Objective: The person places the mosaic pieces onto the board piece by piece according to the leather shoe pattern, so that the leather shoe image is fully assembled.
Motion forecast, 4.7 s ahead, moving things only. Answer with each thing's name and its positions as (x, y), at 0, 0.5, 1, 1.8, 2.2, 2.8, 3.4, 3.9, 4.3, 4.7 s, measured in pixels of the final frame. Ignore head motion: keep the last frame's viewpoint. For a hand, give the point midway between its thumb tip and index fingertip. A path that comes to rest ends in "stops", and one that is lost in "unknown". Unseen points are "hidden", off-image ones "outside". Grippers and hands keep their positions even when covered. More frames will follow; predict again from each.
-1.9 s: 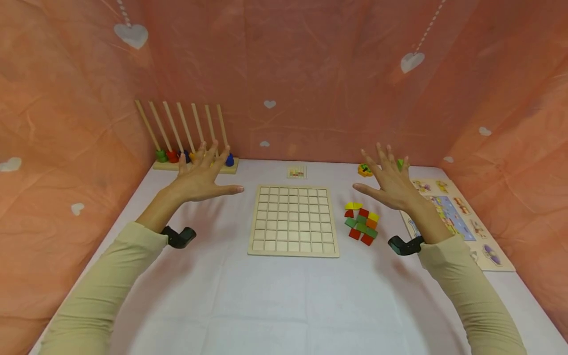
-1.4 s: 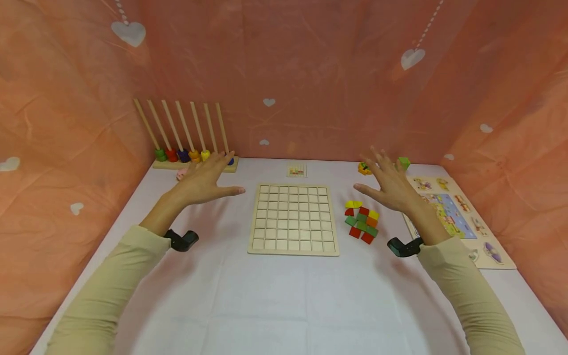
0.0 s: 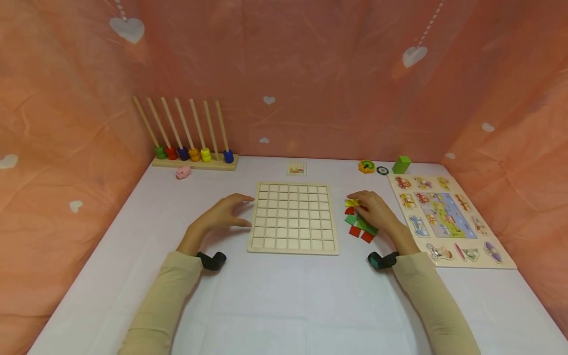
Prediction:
yellow quarter-circle mosaic piece: (350, 203) (351, 204) (347, 201) (289, 204) (276, 211) stops
right hand: (347, 203) (346, 205) (344, 202) (286, 204) (272, 210) (268, 214) (267, 214) (269, 213) (271, 209) (298, 194)

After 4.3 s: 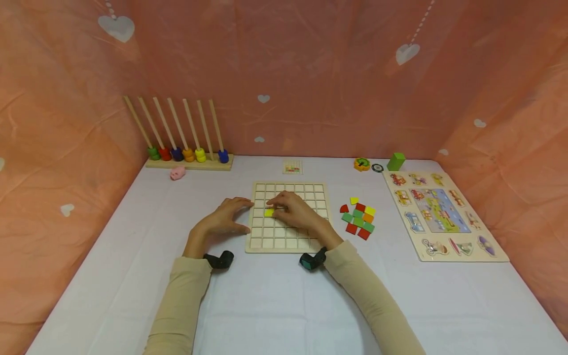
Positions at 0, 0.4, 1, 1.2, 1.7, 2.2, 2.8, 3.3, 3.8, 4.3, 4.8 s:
yellow quarter-circle mosaic piece: (354, 200) (354, 200) (354, 201) (354, 201) (353, 197) (346, 196) (322, 199) (292, 209) stops
right hand: (268, 208) (294, 192) (343, 192) (351, 195) (350, 199) (343, 197) (319, 196) (288, 207) (285, 211) (299, 205) (344, 205)

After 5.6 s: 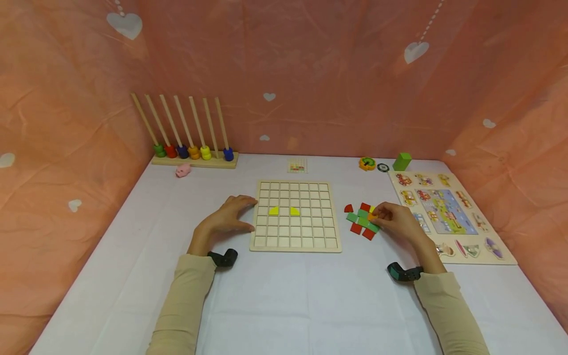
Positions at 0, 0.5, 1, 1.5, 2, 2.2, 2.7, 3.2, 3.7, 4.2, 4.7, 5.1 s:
orange square mosaic piece: (373, 217) (372, 217) (372, 217) (349, 207) (291, 213) (279, 217) (273, 218) stops
right hand: (369, 218) (368, 219) (369, 217) (345, 206) (287, 213) (276, 214) (269, 217) (270, 217) (316, 204) (362, 203) (373, 209) (369, 208)

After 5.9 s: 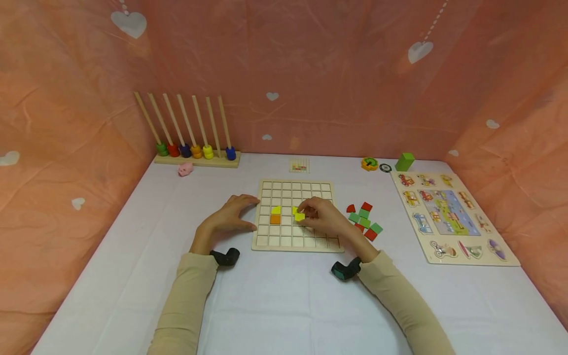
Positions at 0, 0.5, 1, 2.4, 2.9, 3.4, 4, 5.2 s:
yellow square mosaic piece: (300, 217) (286, 220) stops
green square mosaic piece: (354, 217) (354, 217) (354, 217) (354, 216) (342, 211) (292, 222) (274, 229) (274, 230)
right hand: (296, 218) (283, 222) (284, 217) (351, 218) (338, 214) (288, 223) (271, 233) (325, 210)

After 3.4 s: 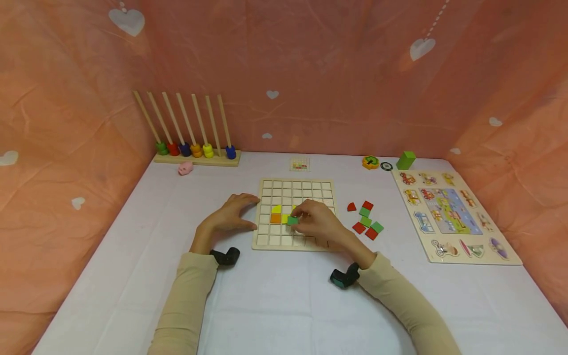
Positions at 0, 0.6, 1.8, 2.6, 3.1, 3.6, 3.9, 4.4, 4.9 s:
green square mosaic piece: (293, 221) (275, 229) stops
red square mosaic piece: (367, 205) (367, 205) hidden (368, 205) (371, 202) (369, 201) (345, 201) (304, 213) (286, 229)
right hand: (289, 223) (272, 232) (326, 209) (363, 203) (366, 202) (362, 202) (340, 202) (299, 217) (283, 233)

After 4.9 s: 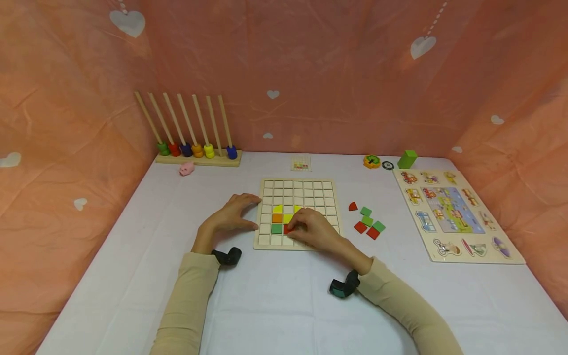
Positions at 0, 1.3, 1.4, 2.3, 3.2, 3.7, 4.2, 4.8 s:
red square mosaic piece: (360, 227) (360, 227) (360, 227) (349, 221) (301, 229) stops
right hand: (284, 233) (342, 215) (348, 218) (344, 223) (297, 232) (296, 232) (296, 231) (339, 212)

